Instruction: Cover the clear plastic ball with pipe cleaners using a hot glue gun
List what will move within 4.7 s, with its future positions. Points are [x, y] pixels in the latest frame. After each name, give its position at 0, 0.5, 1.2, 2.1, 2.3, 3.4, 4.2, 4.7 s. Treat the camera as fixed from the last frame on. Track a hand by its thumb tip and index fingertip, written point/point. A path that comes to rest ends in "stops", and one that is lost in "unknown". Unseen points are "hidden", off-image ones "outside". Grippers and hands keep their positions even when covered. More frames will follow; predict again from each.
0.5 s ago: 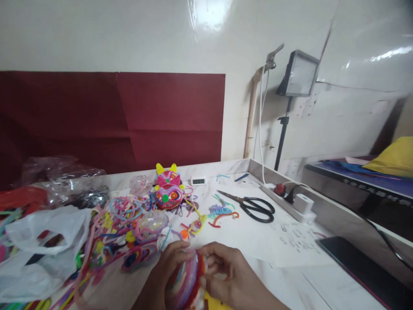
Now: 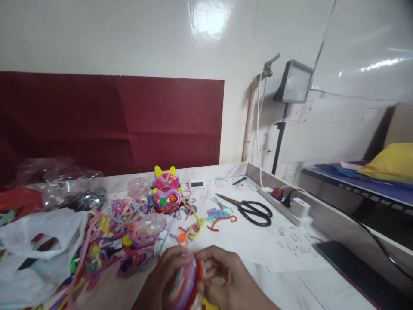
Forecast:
plastic ball wrapped in pipe cleaners: [185, 283] [185, 282] [184, 279] [184, 278] [187, 281] [193, 286] stops
left hand: [185, 304]/[190, 263] [179, 303]/[192, 258] [181, 299]/[188, 253] [180, 302]/[189, 259] [183, 307]/[191, 261] outside/[196, 259] outside/[195, 258] outside/[197, 260]
right hand: [199, 288]/[194, 261] [195, 282]/[197, 262] [198, 276]/[198, 261] [207, 276]/[194, 261] [208, 272]/[197, 264] [215, 273]/[204, 253] [213, 282]/[202, 254] [215, 279]/[203, 256]

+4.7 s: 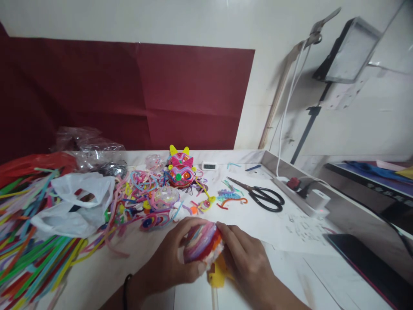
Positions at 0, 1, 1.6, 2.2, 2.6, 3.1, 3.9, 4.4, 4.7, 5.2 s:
plastic ball wrapped in pipe cleaners: [204, 245] [202, 241] [203, 237] [194, 230] [189, 223] [189, 225] [189, 216] [183, 214] [197, 227] [214, 233]
left hand: [201, 266]/[208, 227] [201, 259]/[207, 222] [203, 247]/[205, 220] [182, 214]/[193, 205] [173, 208]/[186, 203] [174, 206]/[190, 208] [183, 217]/[181, 199] [189, 227]/[177, 199] [199, 246]/[192, 209] [198, 237]/[192, 208]
right hand: [225, 242]/[216, 223] [223, 239]/[216, 224] [222, 237]/[216, 223] [229, 232]/[219, 216] [237, 220]/[228, 213] [236, 218]/[227, 212] [227, 218]/[218, 216] [224, 224]/[216, 220] [220, 230]/[215, 207] [226, 232]/[218, 211]

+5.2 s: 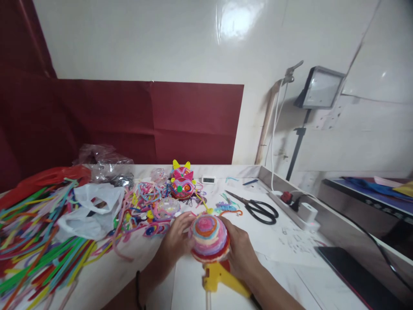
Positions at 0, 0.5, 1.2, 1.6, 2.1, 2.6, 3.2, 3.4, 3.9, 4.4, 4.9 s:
plastic ball wrapped in pipe cleaners: [210, 238] [207, 240] [207, 234] [202, 241] [200, 242] [202, 238] [207, 229] [208, 228] [200, 237] [198, 233] [201, 233]
left hand: [195, 239]/[191, 216] [192, 230]/[194, 236] [195, 232]/[191, 220] [199, 241]/[194, 223] [196, 243]/[193, 224] [192, 227]/[192, 221] [193, 236]/[191, 218] [191, 242]/[190, 216] [184, 245]/[191, 222] [185, 244]/[191, 224] [191, 247]/[196, 229]
right hand: [221, 238]/[214, 219] [217, 239]/[212, 222] [227, 234]/[218, 216] [220, 235]/[212, 218] [220, 237]/[211, 217] [224, 235]/[214, 216] [228, 233]/[220, 217] [227, 235]/[218, 218] [218, 242]/[208, 228] [216, 242]/[208, 226] [217, 235]/[214, 244]

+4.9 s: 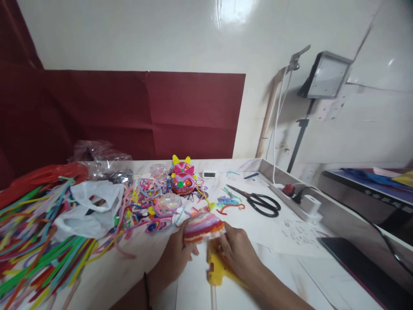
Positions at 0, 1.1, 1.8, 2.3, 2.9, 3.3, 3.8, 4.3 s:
plastic ball wrapped in pipe cleaners: [204, 228] [205, 233] [194, 220] [186, 214] [183, 210] [188, 214] [190, 218] [189, 218]
left hand: [194, 243]/[198, 224] [206, 252]/[206, 220] [192, 226]/[189, 209] [185, 216]/[179, 204] [184, 215]/[179, 203] [188, 220]/[183, 206] [193, 228]/[186, 206] [192, 226]/[185, 205]
right hand: [220, 230]/[218, 239] [220, 230]/[219, 242] [222, 226]/[214, 218] [241, 201]/[237, 205] [249, 201]/[250, 199] [239, 206]/[241, 202] stops

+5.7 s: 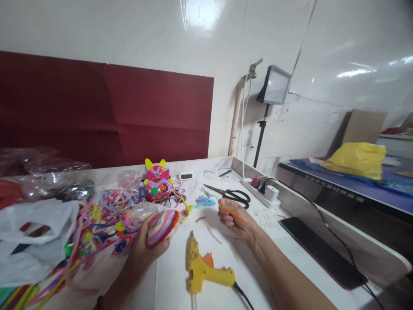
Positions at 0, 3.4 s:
plastic ball wrapped in pipe cleaners: [162, 228] [175, 260]
orange pipe cleaner: [232, 214] [147, 252]
left hand: [167, 236]/[158, 215] [181, 268]/[176, 232]
right hand: [218, 200]/[215, 203] [93, 204]/[95, 203]

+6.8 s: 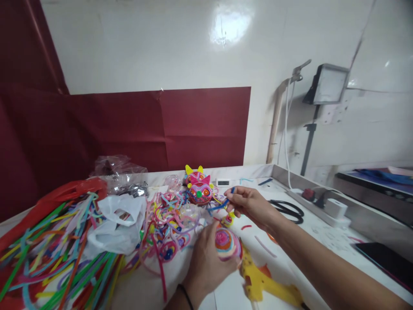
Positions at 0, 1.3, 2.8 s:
dark blue pipe cleaner: [220, 206] [250, 230] [246, 253]
left hand: [230, 255]/[220, 224] [227, 232]/[228, 243] [231, 247]/[232, 252]
right hand: [225, 194]/[229, 198] [268, 218]/[267, 228] [259, 251]/[251, 256]

